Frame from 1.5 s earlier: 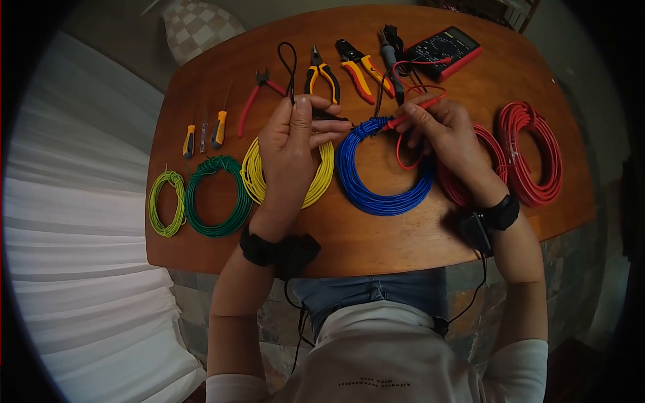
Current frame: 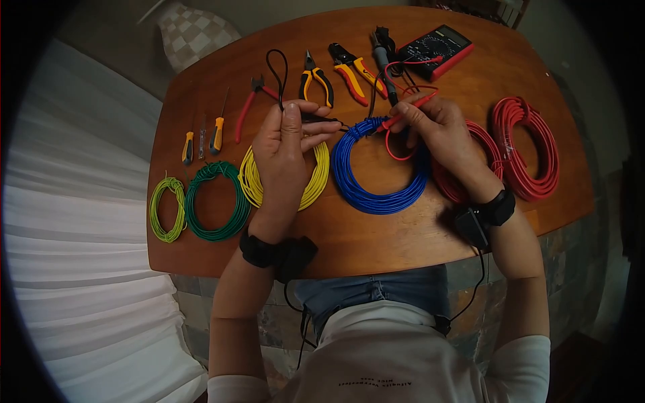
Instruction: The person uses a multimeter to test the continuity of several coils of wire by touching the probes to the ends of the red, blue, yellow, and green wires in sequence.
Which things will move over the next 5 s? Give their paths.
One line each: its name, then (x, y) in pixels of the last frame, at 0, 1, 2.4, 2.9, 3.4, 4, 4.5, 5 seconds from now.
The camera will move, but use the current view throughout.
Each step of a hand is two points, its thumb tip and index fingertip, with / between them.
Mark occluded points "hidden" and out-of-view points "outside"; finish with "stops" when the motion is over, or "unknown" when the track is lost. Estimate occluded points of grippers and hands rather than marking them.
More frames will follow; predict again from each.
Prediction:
black multimeter probe: (321, 119) (450, 154) (449, 153) (448, 150) (448, 153) (451, 155) (533, 162) (539, 161)
red multimeter probe: (409, 110) (541, 140) (551, 177) (554, 178) (553, 178) (552, 178) (574, 131) (568, 118)
left hand: (291, 104)/(315, 107) (435, 130)/(446, 142) (430, 133)/(443, 142) (423, 127)/(438, 137) (429, 131)/(441, 141) (431, 133)/(443, 141) (525, 139)/(529, 151) (533, 143)/(536, 153)
right hand: (400, 105)/(396, 112) (546, 133)/(533, 129) (552, 167)/(543, 167) (555, 169)/(546, 168) (553, 168)/(544, 168) (552, 168)/(543, 168) (580, 125)/(568, 125) (573, 111)/(561, 112)

